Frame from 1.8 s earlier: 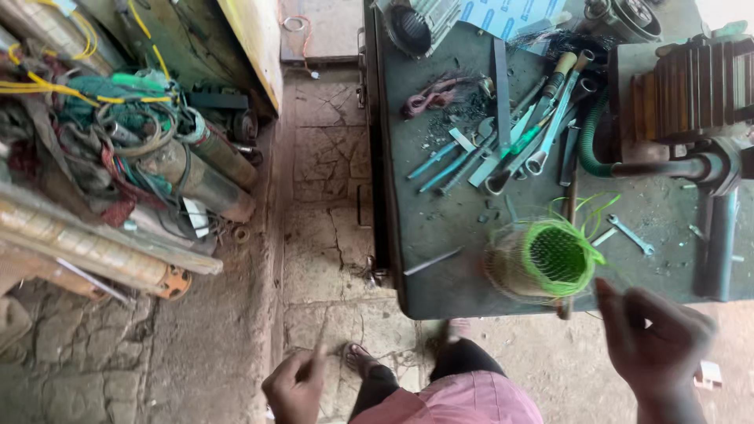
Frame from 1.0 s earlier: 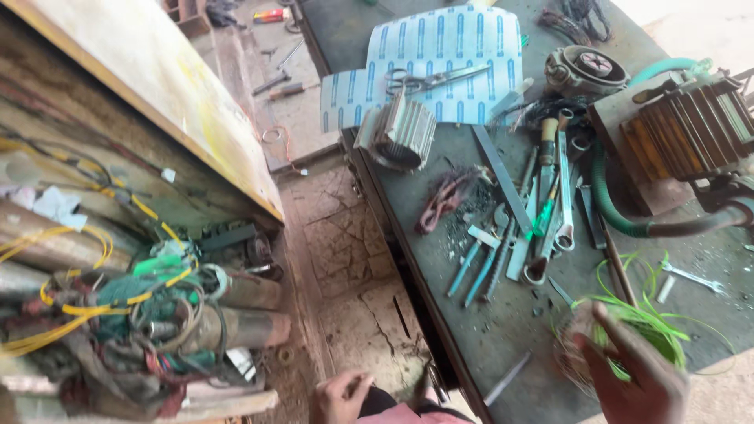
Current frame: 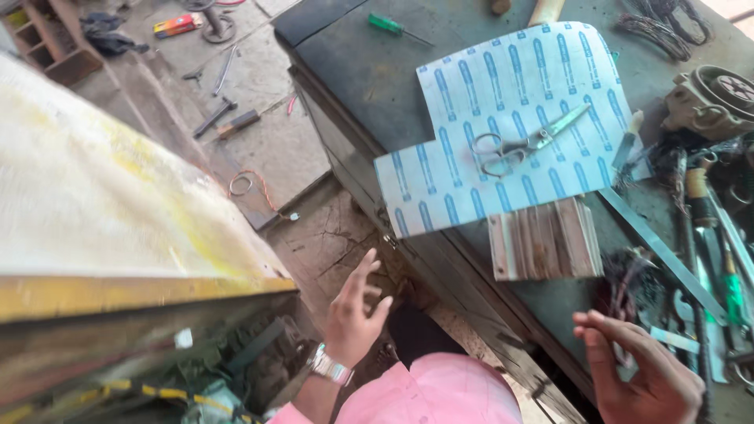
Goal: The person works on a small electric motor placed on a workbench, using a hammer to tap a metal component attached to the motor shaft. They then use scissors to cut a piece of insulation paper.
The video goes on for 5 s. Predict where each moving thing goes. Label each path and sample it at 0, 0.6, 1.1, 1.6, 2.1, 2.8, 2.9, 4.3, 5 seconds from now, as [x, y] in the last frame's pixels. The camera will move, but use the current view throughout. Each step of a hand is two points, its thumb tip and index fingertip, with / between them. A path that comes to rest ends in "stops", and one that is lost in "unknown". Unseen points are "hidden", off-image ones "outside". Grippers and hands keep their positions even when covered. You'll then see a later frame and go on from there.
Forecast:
white insulation paper sheet with blue print: [516, 130] [516, 130] [516, 145] [503, 101] [449, 52] outside outside [464, 22] outside
large metal scissors: [530, 143] [530, 143] [521, 153] [516, 184] [554, 242] [434, 111] [406, 118] [421, 126] [421, 126]
left hand: [387, 301]/[367, 250] [425, 94]/[425, 39] [455, 59]/[462, 53] [437, 8]/outside outside outside outside outside outside
right hand: [590, 324]/[594, 307] [453, 174]/[467, 146] [487, 138]/[517, 145] [465, 168]/[507, 179] [498, 217]/[570, 222] [417, 121]/[431, 125] [407, 117]/[416, 115] [422, 147]/[427, 144] [674, 360]/[696, 362]

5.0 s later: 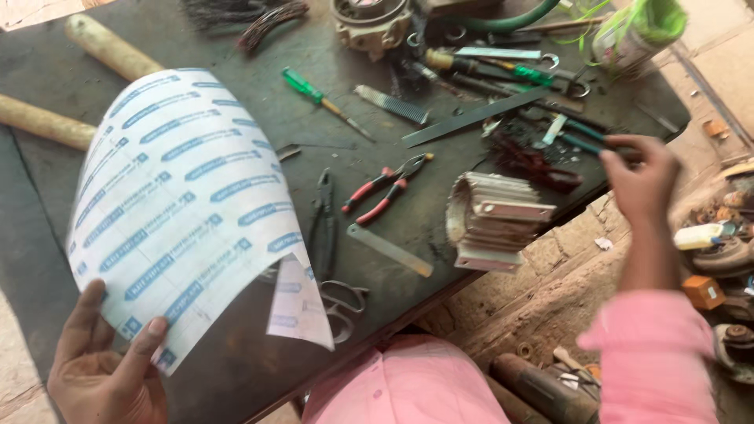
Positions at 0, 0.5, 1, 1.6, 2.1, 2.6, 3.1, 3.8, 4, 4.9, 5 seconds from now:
white insulation paper sheet with blue print: [188, 212] [207, 234] [211, 256] [158, 289] [133, 295] [158, 287] [194, 273] [205, 280] [208, 276] stops
small insulation paper template strip: [554, 130] [551, 131] [467, 247] [228, 392] [210, 407] [209, 409] [233, 404] [239, 404] [241, 402] [239, 407] [240, 408]
left hand: [156, 326]/[107, 289] [214, 352]/[141, 343] [206, 379]/[160, 366] outside/[141, 380] outside/[124, 389] outside/[133, 390] outside/[150, 394] outside/[162, 395] outside/[164, 395] outside/[164, 401] outside/[165, 402]
right hand: [608, 154]/[613, 140] [551, 129]/[568, 121] [494, 228]/[487, 219] [244, 380]/[234, 370] [212, 406]/[216, 384] [270, 375]/[284, 364] [257, 385]/[259, 378] [258, 391]/[261, 384] [260, 389]/[260, 385] [261, 391]/[261, 379] [262, 391]/[263, 377]

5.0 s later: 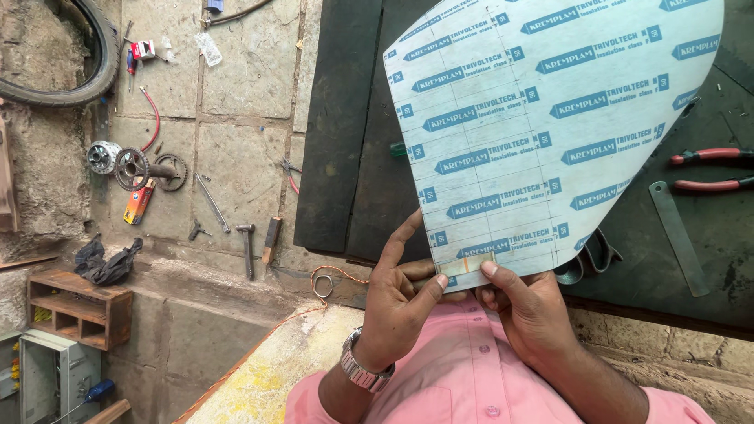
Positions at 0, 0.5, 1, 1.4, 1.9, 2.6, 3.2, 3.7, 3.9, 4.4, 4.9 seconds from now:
white insulation paper sheet with blue print: [542, 124] [544, 121] [543, 113] [543, 104] [539, 112] [539, 116] [544, 111] [543, 114] stops

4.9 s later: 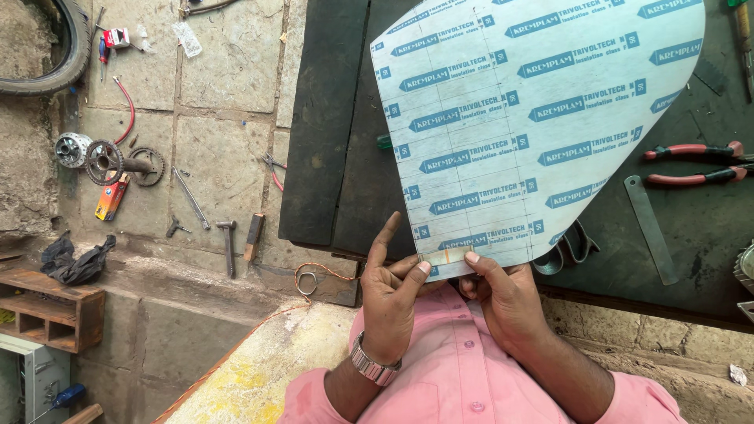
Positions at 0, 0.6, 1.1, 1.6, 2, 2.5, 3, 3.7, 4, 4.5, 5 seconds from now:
white insulation paper sheet with blue print: [527, 120] [529, 117] [526, 121] [525, 118] [525, 119] [518, 121] [515, 117] [525, 105] [523, 102] [527, 98] [526, 96]
small insulation paper template strip: [448, 256] [448, 256] [449, 256] [448, 256] [445, 257] [446, 255] [447, 258] [464, 272] [571, 225] [662, 214] [662, 214]
left hand: [426, 264]/[395, 216] [423, 263]/[396, 220] [424, 261]/[398, 221] [422, 261]/[397, 219] [420, 263]/[391, 216] [421, 261]/[392, 213] [426, 264]/[409, 219] [441, 271]/[429, 225] [439, 257]/[426, 223] [450, 259]/[422, 196] [463, 244]/[456, 201]
right hand: [474, 256]/[472, 248] [476, 255]/[473, 250] [476, 255]/[473, 248] [473, 257]/[469, 254] [464, 281]/[466, 252] [489, 276]/[486, 253] [499, 252]/[489, 252] [480, 278]/[480, 256] [579, 238]/[591, 220] [661, 232]/[697, 217] [543, 255]/[567, 230]

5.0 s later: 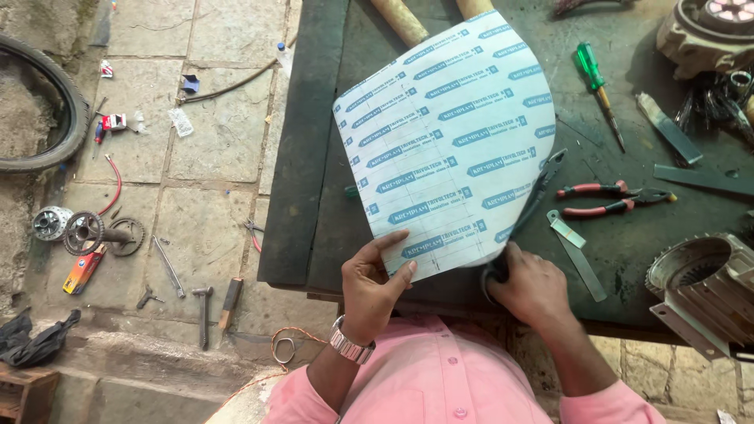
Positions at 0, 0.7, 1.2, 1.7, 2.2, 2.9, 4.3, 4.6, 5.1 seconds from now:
white insulation paper sheet with blue print: [448, 147] [420, 129] [418, 115] [601, 114] [472, 161] [464, 158] [454, 150] [445, 157] [447, 154]
large metal scissors: [497, 271] [623, 316] [492, 289] [620, 267] [492, 282] [488, 280] [442, 252] stops
small insulation paper template strip: [568, 232] [568, 232] [568, 232] [568, 232] [568, 232] [568, 232] [568, 232] [578, 241] [589, 225]
left hand: [415, 265]/[407, 230] [406, 223]/[380, 172] [429, 204]/[394, 147] [474, 191]/[445, 103] [412, 236]/[387, 190] [405, 235]/[379, 192] [388, 232]/[376, 208] [379, 242]/[340, 211] [378, 241]/[302, 221]
right hand: [492, 282]/[509, 259] [584, 349]/[565, 329] [522, 327]/[490, 328] [608, 315]/[580, 300] [501, 313]/[491, 323] [493, 313]/[484, 322] [504, 274]/[505, 265] [575, 249]/[582, 235] [587, 231]/[599, 235]

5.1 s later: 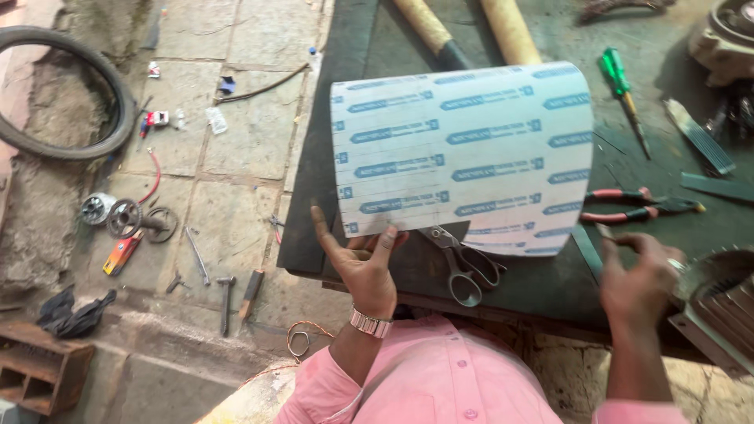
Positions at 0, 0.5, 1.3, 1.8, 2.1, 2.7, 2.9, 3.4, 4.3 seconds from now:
small insulation paper template strip: [606, 232] [410, 231] [419, 232] [424, 238] stops
left hand: [390, 234]/[320, 212] [394, 241]/[394, 221] [399, 241]/[401, 226] [404, 249]/[404, 234] [405, 252]/[403, 235] [406, 250]/[406, 236] [405, 251]/[409, 239] [404, 250]/[407, 240] [403, 250]/[402, 239]
right hand: [604, 239]/[616, 243] [426, 233]/[426, 224] [434, 240]/[459, 231] [436, 240]/[436, 236] [438, 240]/[437, 238] [439, 242]/[438, 241] [438, 243]/[438, 240] [437, 243]/[439, 241] [444, 244]/[440, 249]

